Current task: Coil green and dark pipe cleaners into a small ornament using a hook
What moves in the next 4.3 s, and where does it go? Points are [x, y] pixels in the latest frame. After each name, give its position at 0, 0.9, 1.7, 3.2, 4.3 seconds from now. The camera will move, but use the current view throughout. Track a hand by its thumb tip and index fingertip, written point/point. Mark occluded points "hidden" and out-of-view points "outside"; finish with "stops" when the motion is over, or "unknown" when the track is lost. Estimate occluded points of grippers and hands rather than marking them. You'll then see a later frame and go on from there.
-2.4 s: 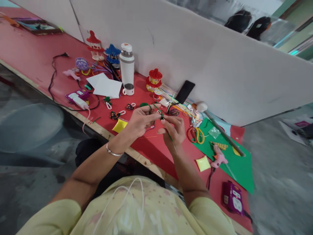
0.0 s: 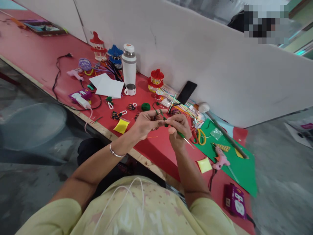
green-handled crochet hook: [179, 133] [178, 130] [179, 125] [178, 121] [184, 124]
small dark green coiled ornament: [166, 123] [163, 120] [165, 118] [163, 111] [159, 112]
left hand: [169, 123]/[167, 113] [165, 117]/[163, 112] [166, 117]/[164, 107] [163, 110]/[162, 101] [161, 110]/[158, 99]
right hand: [168, 131]/[165, 122] [168, 132]/[166, 119] [176, 122]/[167, 116] [168, 117]/[168, 113] [170, 122]/[170, 118]

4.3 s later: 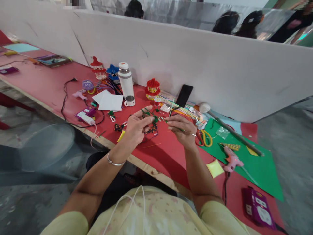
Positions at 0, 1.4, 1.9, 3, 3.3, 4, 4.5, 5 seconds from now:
green-handled crochet hook: [180, 129] [186, 132] [181, 128] [177, 127] [177, 127] [172, 135] [169, 137] [170, 136]
left hand: [156, 119]/[153, 108] [156, 127]/[160, 113] [160, 127]/[161, 115] [158, 122]/[156, 110] [156, 121]/[154, 109] [156, 118]/[154, 109] [156, 120]/[150, 106] [157, 120]/[151, 105]
right hand: [167, 129]/[166, 125] [172, 133]/[172, 129] [171, 128]/[170, 125] [171, 124]/[165, 121] [171, 125]/[165, 121] [161, 131]/[156, 128] [158, 130]/[154, 125] [159, 129]/[156, 125]

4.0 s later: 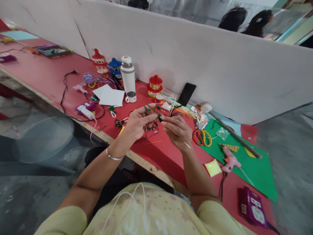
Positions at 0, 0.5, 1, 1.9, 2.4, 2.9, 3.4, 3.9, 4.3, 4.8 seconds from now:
green-handled crochet hook: [175, 133] [171, 135] [172, 134] [190, 130] [180, 130] [180, 129] [181, 128] [175, 129] [182, 132] [187, 133]
small dark green coiled ornament: [159, 117] [159, 116] [160, 116] [163, 125] [164, 125] [165, 125] [166, 123] [163, 119] [160, 125] [158, 130]
left hand: [159, 115]/[157, 106] [159, 117]/[153, 103] [160, 117]/[154, 102] [162, 124]/[162, 114] [165, 125]/[164, 110] [167, 125]/[166, 109] [168, 122]/[165, 109] [163, 116]/[158, 103] [158, 123]/[159, 112] [158, 127]/[163, 118]
right hand: [163, 128]/[159, 125] [160, 127]/[157, 122] [161, 126]/[159, 122] [177, 131]/[173, 127] [177, 128]/[172, 124] [178, 127]/[173, 124] [178, 124]/[173, 121] [169, 128]/[166, 121] [171, 134]/[169, 127] [174, 138]/[171, 131]

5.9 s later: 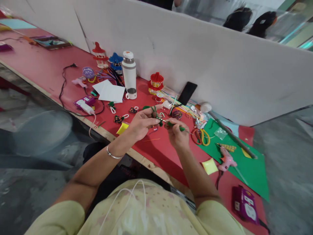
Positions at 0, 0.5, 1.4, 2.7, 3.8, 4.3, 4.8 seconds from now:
small dark green coiled ornament: [161, 123] [158, 116] [153, 119] [160, 122] [160, 123] [159, 124] [157, 123]
left hand: [161, 121]/[163, 107] [158, 115]/[154, 98] [152, 117]/[155, 103] [160, 120]/[159, 110] [158, 123]/[160, 112] stops
right hand: [175, 124]/[170, 122] [165, 119]/[161, 116] [162, 129]/[162, 122] [170, 123]/[165, 119] [173, 123]/[168, 121] [176, 123]/[170, 123] [175, 123]/[169, 125]

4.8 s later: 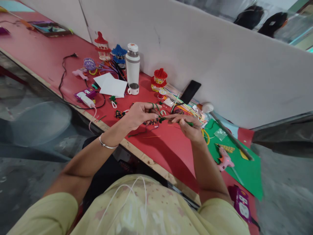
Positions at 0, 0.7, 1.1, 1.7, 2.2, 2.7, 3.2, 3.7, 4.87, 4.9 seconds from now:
green-handled crochet hook: [183, 122] [177, 132] [168, 131] [183, 126] [181, 124] [172, 129] [171, 124] [175, 124] [178, 127] [178, 127]
small dark green coiled ornament: [161, 119] [162, 115] [160, 110] [160, 121] [165, 118] [165, 114] [160, 112] stops
left hand: [160, 118]/[163, 109] [162, 113]/[160, 105] [161, 110]/[158, 101] [160, 120]/[162, 111] [165, 119]/[168, 107] [168, 113]/[165, 102] [160, 109]/[158, 100] [160, 111]/[158, 98] [160, 108]/[157, 98] [161, 108]/[157, 98]
right hand: [179, 121]/[172, 123] [169, 127]/[163, 124] [160, 126]/[158, 120] [176, 127]/[169, 124] [180, 122]/[173, 120] [165, 125]/[162, 117] [164, 125]/[163, 115] [166, 119]/[164, 115] [169, 121]/[166, 117] [169, 121]/[166, 117]

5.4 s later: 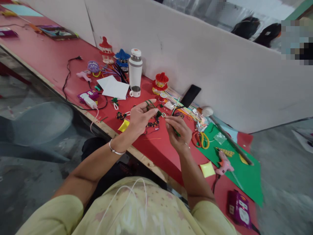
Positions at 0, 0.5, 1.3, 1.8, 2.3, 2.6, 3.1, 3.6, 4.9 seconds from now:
green-handled crochet hook: [176, 133] [181, 134] [181, 128] [172, 135] [179, 131] [184, 129] [179, 128] [169, 129] [183, 135]
small dark green coiled ornament: [158, 115] [164, 118] [163, 118] [162, 116] [159, 122] [159, 126] [162, 123] [161, 116] [158, 123]
left hand: [160, 109]/[156, 101] [168, 115]/[163, 102] [163, 118]/[155, 93] [163, 115]/[157, 99] [159, 120]/[157, 102] [160, 125]/[163, 107] [166, 123]/[164, 100] [165, 114]/[155, 95] [161, 121]/[160, 100]
right hand: [167, 125]/[164, 121] [171, 128]/[169, 122] [173, 124]/[169, 121] [162, 127]/[161, 122] [166, 131]/[164, 125] [174, 130]/[170, 127] [172, 126]/[167, 121] [163, 125]/[163, 118] [169, 132]/[168, 125]

